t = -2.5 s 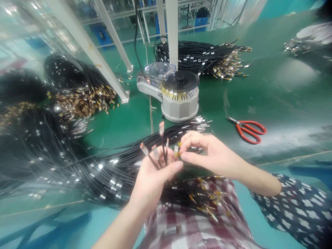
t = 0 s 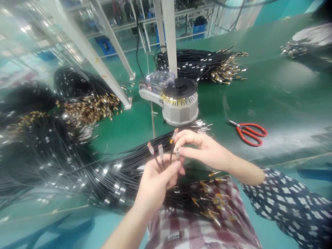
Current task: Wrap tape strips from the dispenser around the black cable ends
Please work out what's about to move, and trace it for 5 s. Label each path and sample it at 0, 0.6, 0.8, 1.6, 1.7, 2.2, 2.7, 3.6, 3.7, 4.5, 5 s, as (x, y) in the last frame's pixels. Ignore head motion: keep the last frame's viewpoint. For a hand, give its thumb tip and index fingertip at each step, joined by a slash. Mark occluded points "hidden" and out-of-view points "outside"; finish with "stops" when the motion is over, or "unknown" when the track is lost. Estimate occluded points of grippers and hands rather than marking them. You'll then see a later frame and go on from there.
bunch of black cables with metal connectors: (165, 159) (161, 159) (163, 161) (162, 164) (157, 163) (149, 163) (157, 160) (161, 162) (162, 162) (173, 160) (173, 158)
yellow tape strip: (172, 141) (181, 150) (180, 155) (179, 155) (178, 155) (174, 155) (174, 155) hidden hidden hidden hidden
yellow tape strip: hidden hidden hidden hidden hidden hidden hidden (176, 142) (174, 143) (174, 133) (172, 134)
left hand: (183, 161)/(182, 162) (180, 161)/(176, 151) (182, 164)/(179, 151) (179, 164)/(178, 152) (177, 161)/(178, 155) (171, 156)/(171, 152) (178, 161)/(170, 161) (180, 162)/(178, 168) (181, 164)/(179, 172) (186, 156)/(194, 160) (191, 156)/(192, 167)
right hand: (179, 151)/(178, 154) (184, 157)/(186, 147) (183, 158)/(186, 148) (181, 157)/(186, 149) (182, 157)/(186, 151) (180, 148)/(179, 150) (178, 156)/(180, 159) (174, 161)/(176, 159) (175, 163)/(177, 161) (182, 145)/(186, 159) (179, 149)/(175, 157)

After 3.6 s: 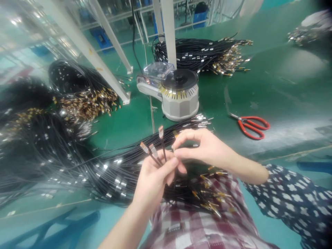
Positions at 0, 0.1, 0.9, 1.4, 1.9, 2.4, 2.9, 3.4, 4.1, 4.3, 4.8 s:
bunch of black cables with metal connectors: (160, 156) (161, 156) (173, 154) (173, 153) (172, 154) (176, 158) (177, 159) (177, 159) (172, 156) (171, 154) (172, 153)
yellow tape strip: (176, 136) (173, 138) (174, 127) (171, 128) (194, 142) (186, 153) (186, 154) (186, 152) (185, 140) (186, 144) (190, 154)
left hand: (179, 156)/(178, 163) (180, 158)/(179, 166) (186, 150)/(194, 154) (191, 150)/(192, 161) (183, 153)/(179, 159) (187, 156)/(183, 164) (188, 158)/(184, 166) (188, 159)/(183, 167) (185, 154)/(181, 164) (184, 153)/(180, 162) (184, 154)/(182, 152)
right hand: (174, 155)/(176, 153) (175, 157)/(177, 155) (181, 139)/(185, 153) (178, 143)/(174, 151) (194, 139)/(198, 132) (191, 152)/(188, 138) (190, 152)/(186, 141) (189, 152)/(186, 142) (188, 139)/(183, 134) (192, 135)/(185, 133) (194, 145)/(184, 141)

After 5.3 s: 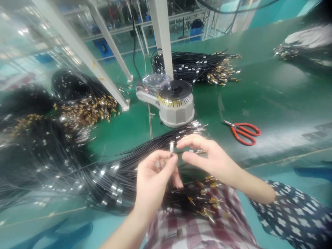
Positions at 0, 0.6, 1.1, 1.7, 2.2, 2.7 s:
bunch of black cables with metal connectors: (167, 158) (172, 159) (173, 161) (173, 162) (173, 156) (170, 154)
yellow tape strip: (182, 157) (179, 153) (179, 153) (179, 153) (179, 149) (174, 150)
left hand: (178, 156)/(174, 160) (182, 159)/(178, 161) (182, 160)/(180, 165) (181, 163)/(181, 164) (179, 150)/(180, 157) (169, 147)/(171, 156)
right hand: (181, 152)/(179, 151) (180, 155)/(184, 156) (181, 155)/(185, 157) (180, 155)/(185, 156) (179, 153)/(184, 155) (179, 149)/(178, 150)

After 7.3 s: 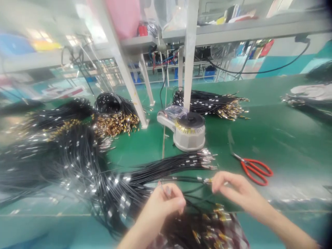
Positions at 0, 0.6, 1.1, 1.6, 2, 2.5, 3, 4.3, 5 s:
bunch of black cables with metal connectors: (169, 192) (181, 185) (180, 190) (174, 184) (180, 187) (181, 190) (182, 188) (174, 181) (180, 181)
yellow tape strip: hidden hidden hidden hidden hidden hidden hidden (188, 130) (197, 186)
left hand: (188, 200)/(182, 206) (198, 192)/(188, 196) (193, 200)/(190, 197) (187, 185)/(180, 184) (194, 187)/(190, 193) (200, 193)/(195, 196) (196, 187)/(193, 191) (188, 184)/(180, 189) (192, 183)/(189, 182)
right hand: (218, 192)/(217, 199) (184, 180)/(185, 183) (188, 176)/(191, 182) (192, 179)/(197, 186) (193, 170)/(189, 179) (182, 181)/(186, 185) (188, 176)/(192, 185) (188, 128)/(195, 129) (194, 175)/(203, 196)

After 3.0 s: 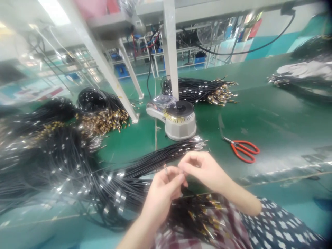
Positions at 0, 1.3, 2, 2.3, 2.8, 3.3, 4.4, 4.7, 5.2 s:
bunch of black cables with metal connectors: (173, 176) (166, 170) (172, 170) (170, 169) (172, 167) (174, 169) (171, 167) stops
yellow tape strip: hidden (176, 119) (188, 171) (190, 169) (187, 163) (181, 165) (180, 163) stops
left hand: (187, 173)/(185, 177) (178, 172)/(172, 177) (183, 170)/(181, 169) (182, 168)/(178, 174) (182, 168)/(177, 158) (183, 170)/(181, 162) (182, 169)/(176, 171) stops
right hand: (178, 164)/(183, 171) (176, 116)/(184, 117) (184, 162)/(194, 180) (187, 158)/(185, 170) (186, 165)/(189, 169) (183, 167)/(186, 172) (182, 165)/(182, 171) (181, 165)/(183, 172) (181, 164)/(181, 170)

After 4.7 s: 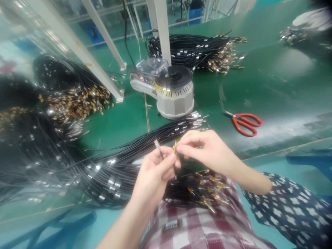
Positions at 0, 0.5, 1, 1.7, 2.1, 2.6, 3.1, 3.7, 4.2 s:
bunch of black cables with metal connectors: (165, 154) (164, 153) (163, 157) (168, 145) (162, 148) (161, 145) (167, 147) (171, 149) (171, 150)
yellow tape strip: hidden hidden hidden (185, 140) (184, 157) (180, 148) (174, 146) (171, 150) (172, 150)
left hand: (180, 154)/(175, 158) (180, 154)/(173, 156) (178, 154)/(178, 163) (175, 150)/(177, 152) (180, 152)/(176, 159) (171, 148)/(170, 148) (171, 153)/(168, 138) (175, 155)/(171, 141) (175, 156)/(171, 142)
right hand: (178, 149)/(180, 157) (177, 148)/(178, 155) (173, 153)/(178, 154) (186, 132)/(183, 127) (184, 142)/(176, 139) (181, 147)/(183, 152) (174, 148)/(179, 151) (172, 151)/(180, 153) (173, 150)/(180, 153)

